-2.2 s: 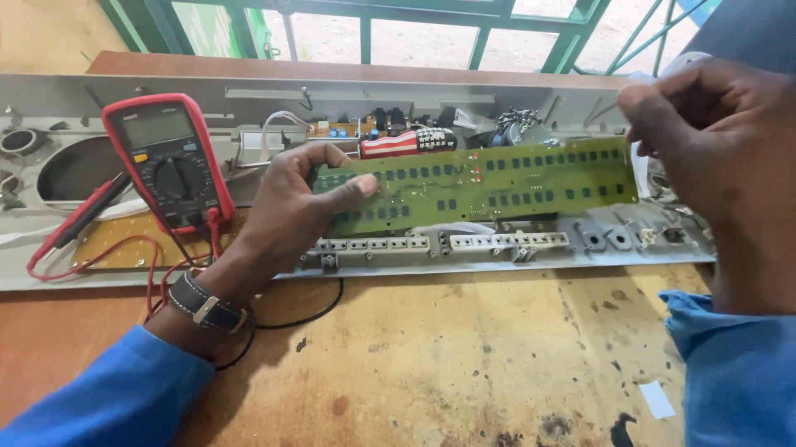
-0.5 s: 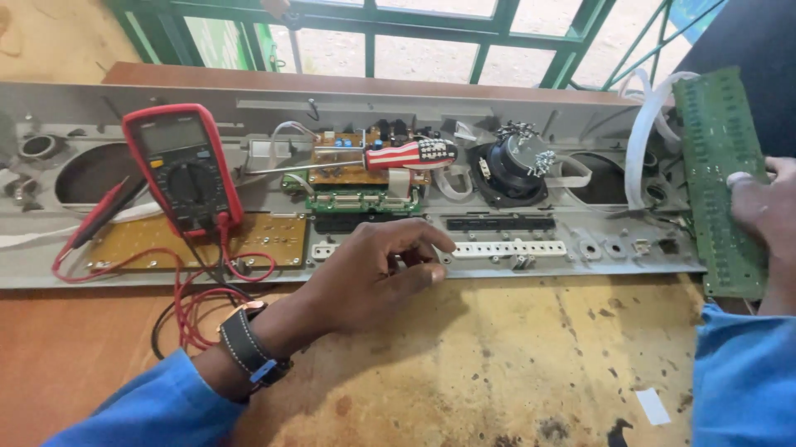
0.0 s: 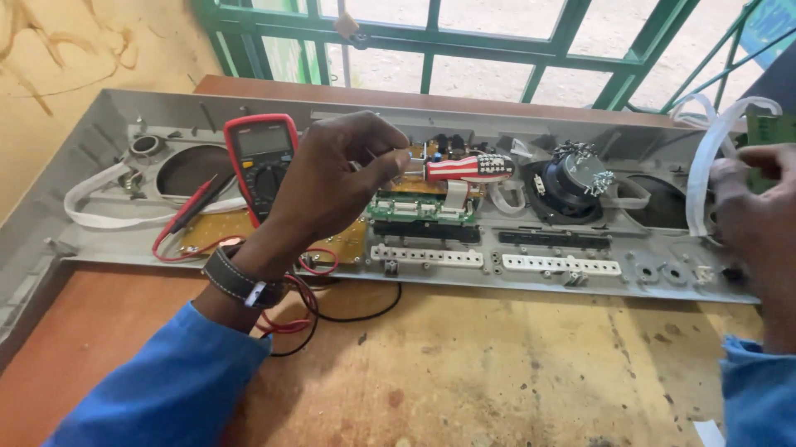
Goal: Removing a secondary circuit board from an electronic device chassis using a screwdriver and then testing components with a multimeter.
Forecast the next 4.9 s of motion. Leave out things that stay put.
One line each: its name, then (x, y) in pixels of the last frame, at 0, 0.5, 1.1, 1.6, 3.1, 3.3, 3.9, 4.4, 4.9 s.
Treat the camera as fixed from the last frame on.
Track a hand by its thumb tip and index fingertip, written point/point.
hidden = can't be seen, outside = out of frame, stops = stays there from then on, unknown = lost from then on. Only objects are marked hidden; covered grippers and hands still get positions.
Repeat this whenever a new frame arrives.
green circuit board with ribbon cable: (776, 149) (762, 142) hidden hidden hidden hidden hidden hidden hidden
red digital multimeter: (265, 168) (265, 168) (265, 168) (275, 167) (252, 132) (261, 133) (251, 130) (242, 130) (240, 131)
left hand: (407, 158)/(403, 164) (386, 135)/(379, 136) (301, 116)/(286, 95) (310, 140)/(263, 103) (241, 92)/(251, 75) (229, 111)/(233, 108) (247, 123)/(246, 77) (240, 124)/(240, 79) (239, 130)/(237, 79)
right hand: (701, 161)/(714, 156) (463, 288)/(476, 282) (480, 288)/(499, 290) (481, 282)/(500, 277) (271, 146)/(306, 129) (259, 138)/(296, 122) (269, 155)/(269, 147) (282, 150)/(243, 144) (261, 149)/(261, 148)

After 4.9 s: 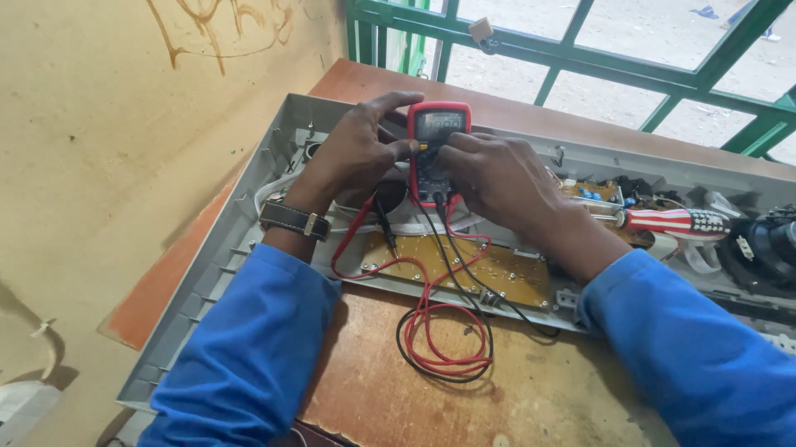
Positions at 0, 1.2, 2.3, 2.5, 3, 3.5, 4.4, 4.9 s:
red test probe with lead: (361, 216) (221, 40) (395, 94) (414, 79) (450, 138) (487, 225) (503, 274) (508, 276)
black test probe with lead: (384, 225) (644, 7) (486, 124) (561, 127) (565, 246) (610, 260) (599, 286) (598, 303)
left hand: (423, 149)/(425, 97) outside/(185, 6) (398, 94)/(404, 38) (410, 99)/(407, 26) (489, 139)/(501, 137) (519, 238)/(503, 232) (520, 278)/(515, 271) (526, 283)/(516, 278)
right hand: (446, 172)/(442, 170) outside (449, 135)/(488, 101) (521, 130)/(518, 167) (555, 234)/(537, 237) (603, 242)/(571, 228) (568, 278)/(555, 272) (557, 287)/(548, 286)

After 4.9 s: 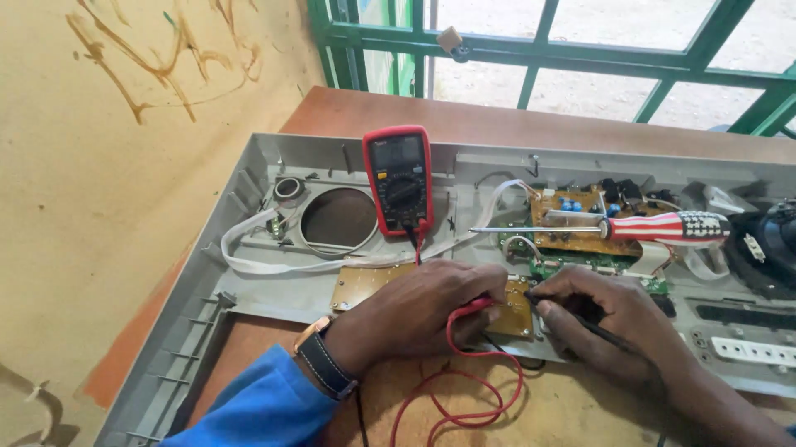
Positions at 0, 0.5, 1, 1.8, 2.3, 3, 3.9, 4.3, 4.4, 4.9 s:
red test probe with lead: (479, 304) (477, 304) (474, 288) (471, 265) stops
black test probe with lead: (585, 324) (581, 325) (581, 327) (569, 330) stops
left hand: (496, 312)/(486, 306) (496, 311)/(487, 307) (499, 299)/(491, 296) (493, 272)/(497, 281) stops
right hand: (542, 306)/(535, 305) (542, 309)/(535, 304) (539, 309)/(533, 304) (530, 317)/(528, 307) stops

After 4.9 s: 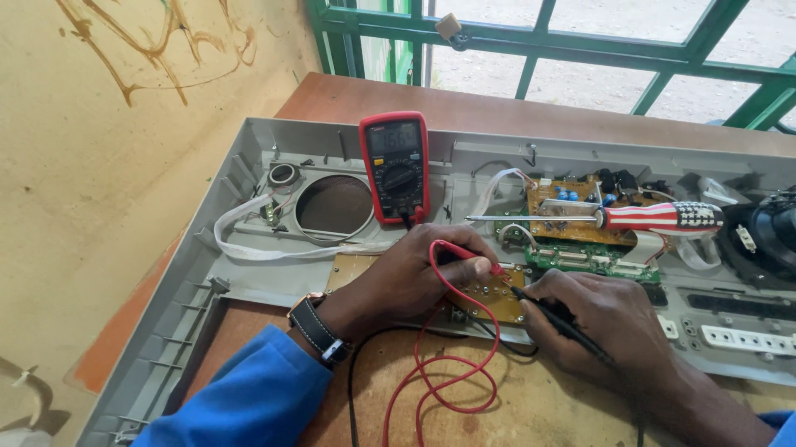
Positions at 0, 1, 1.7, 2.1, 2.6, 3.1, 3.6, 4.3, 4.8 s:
red test probe with lead: (470, 256) (450, 241) (450, 243) (452, 244) (452, 244) (434, 227) stops
black test probe with lead: (561, 323) (531, 324) (530, 324) (531, 323) (531, 323) (505, 318) stops
left hand: (493, 266)/(495, 273) (475, 248)/(474, 262) (472, 248)/(471, 264) (474, 250)/(473, 266) (474, 250)/(472, 265) (457, 231)/(454, 247) (462, 236)/(456, 255) stops
right hand: (523, 307)/(534, 304) (505, 316)/(499, 298) (504, 315)/(499, 300) (505, 314)/(501, 300) (504, 314)/(502, 299) (482, 318)/(476, 296) stops

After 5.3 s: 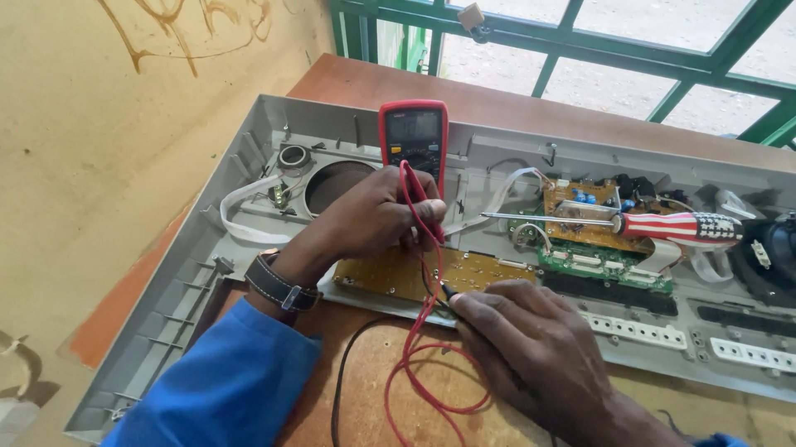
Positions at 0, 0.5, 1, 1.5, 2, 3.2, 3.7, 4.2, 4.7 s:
red test probe with lead: (423, 201) (434, 212) (434, 214) (435, 215) (435, 215) (405, 190) (439, 206) (468, 252) (471, 256)
black test probe with lead: (475, 325) (485, 324) (489, 317) (489, 318) (489, 319) (582, 300) (601, 286) (601, 301) (584, 303)
left hand: (449, 206)/(429, 228) (460, 217)/(450, 243) (461, 222)/(452, 247) (462, 221)/(453, 246) (462, 223)/(453, 247) (428, 193)/(421, 216) (463, 214)/(456, 230) (498, 281)/(487, 278) (501, 285)/(490, 281)
right hand: (458, 332)/(452, 307) (461, 318)/(458, 293) (470, 311)/(464, 284) (469, 310)/(464, 285) (471, 312)/(464, 284) (575, 306)/(565, 280) (590, 290)/(571, 255) (570, 294)/(555, 287) (558, 296)/(538, 293)

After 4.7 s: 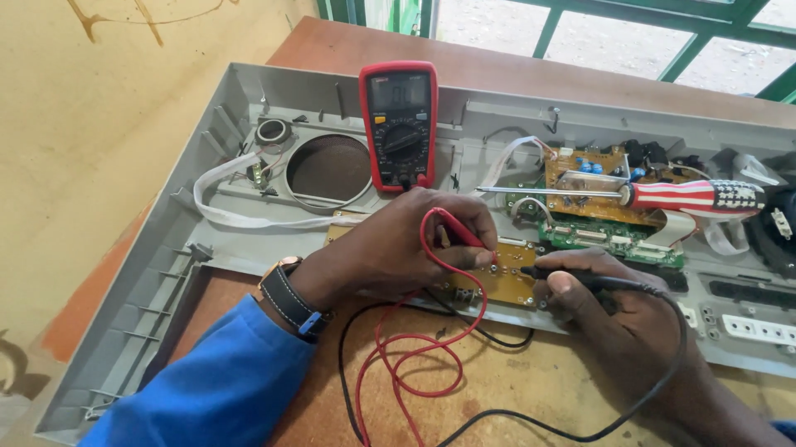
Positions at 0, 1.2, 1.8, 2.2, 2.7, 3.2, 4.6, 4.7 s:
right hand: (559, 274)/(538, 271) (558, 271)/(535, 287) (556, 271)/(533, 272) (553, 272)/(532, 272) (559, 276)/(538, 267) (550, 285)/(533, 273) stops

